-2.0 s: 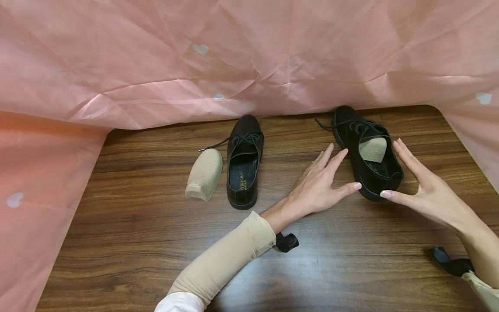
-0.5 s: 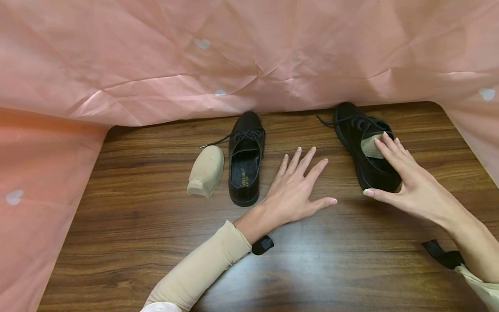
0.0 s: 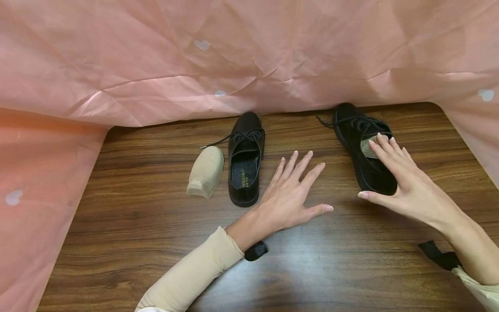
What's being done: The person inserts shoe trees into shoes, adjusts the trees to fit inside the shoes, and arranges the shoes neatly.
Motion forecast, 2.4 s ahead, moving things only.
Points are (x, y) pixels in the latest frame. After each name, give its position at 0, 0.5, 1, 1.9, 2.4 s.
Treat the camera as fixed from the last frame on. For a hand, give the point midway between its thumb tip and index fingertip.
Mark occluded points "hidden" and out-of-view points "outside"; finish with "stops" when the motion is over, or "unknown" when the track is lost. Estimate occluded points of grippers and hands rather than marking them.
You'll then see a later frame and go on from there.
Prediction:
left hand: (333, 185) (325, 185) (318, 188) (301, 181) (284, 180)
right hand: (370, 170) (361, 170) (350, 168) (338, 163) (331, 161)

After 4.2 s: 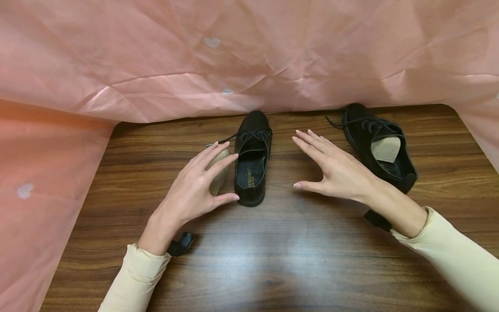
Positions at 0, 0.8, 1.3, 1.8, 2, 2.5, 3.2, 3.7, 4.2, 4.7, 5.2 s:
beige shoe tree: (220, 172) (220, 172) (220, 172) (220, 172) (220, 172) (210, 172) stops
left hand: (242, 178) (229, 178) (225, 177) stops
right hand: (299, 162) (282, 162) (278, 161) (276, 158) (276, 154) (272, 148) (267, 150) (267, 149) (266, 149) (265, 154) (268, 161)

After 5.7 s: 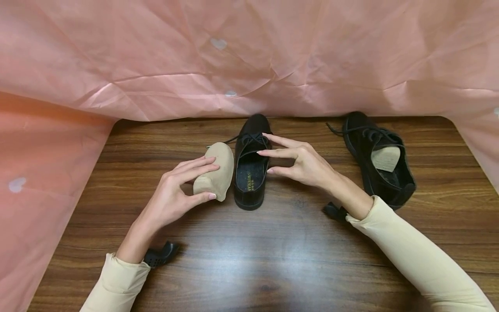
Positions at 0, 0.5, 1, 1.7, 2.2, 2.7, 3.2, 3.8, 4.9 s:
beige shoe tree: (214, 172) (223, 179) (225, 183) (231, 189) (235, 189) (243, 186) (246, 181) (250, 181) (251, 178)
left hand: (222, 182) (229, 189) (232, 194) (236, 198) (239, 197) (247, 191) (250, 184) (248, 182) (248, 179)
right hand: (269, 164) (267, 162) (268, 164) (269, 162) (271, 154) stops

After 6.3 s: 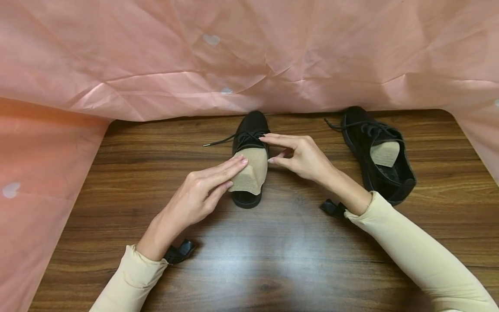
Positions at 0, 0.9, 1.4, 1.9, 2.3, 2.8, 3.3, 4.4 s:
beige shoe tree: (249, 172) (250, 168) (251, 166) (251, 165) (251, 163) (251, 162) (251, 159) (250, 158)
left hand: (245, 173) (246, 165) (249, 163) (249, 161) (250, 159) (251, 156) (251, 145) (249, 140)

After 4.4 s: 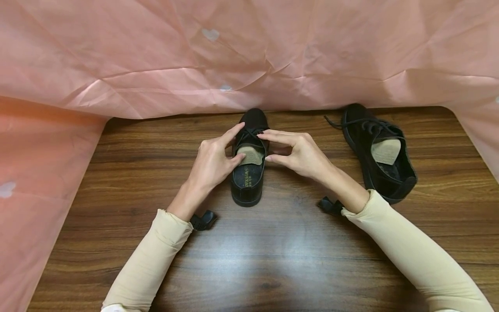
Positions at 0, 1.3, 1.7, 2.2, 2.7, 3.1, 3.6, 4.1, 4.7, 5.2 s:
beige shoe tree: (250, 156) (251, 153) (252, 152) (252, 152) (250, 153) (250, 153) (252, 153) (258, 153) (271, 154) (281, 153)
black lace-up shoe: (249, 157) (250, 157) (250, 157) (250, 157) (250, 157) (250, 157) (252, 158) (258, 157) (271, 159) (280, 158)
left hand: (249, 138) (249, 139) (248, 138) (246, 139) (246, 146) (245, 152) (248, 156) (256, 160) (270, 166) (281, 166)
right hand: (267, 148) (264, 146) (265, 146) (265, 146) (264, 152) (265, 154) (267, 153) (274, 153) (288, 155) (299, 154)

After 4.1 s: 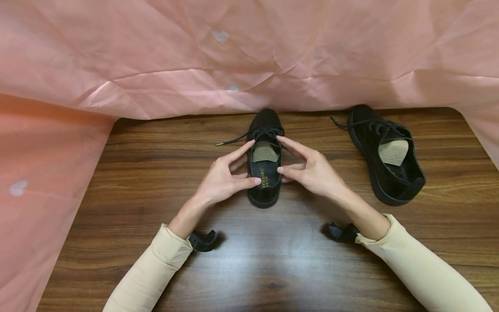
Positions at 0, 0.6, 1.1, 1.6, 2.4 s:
beige shoe tree: (265, 153) (278, 154) (288, 153) (300, 154) (314, 151)
black lace-up shoe: (265, 158) (278, 160) (287, 158) (300, 159) (314, 157)
left hand: (263, 161) (277, 166) (288, 166) (302, 168) (317, 165)
right hand: (281, 154) (295, 155) (306, 154) (319, 155) (333, 153)

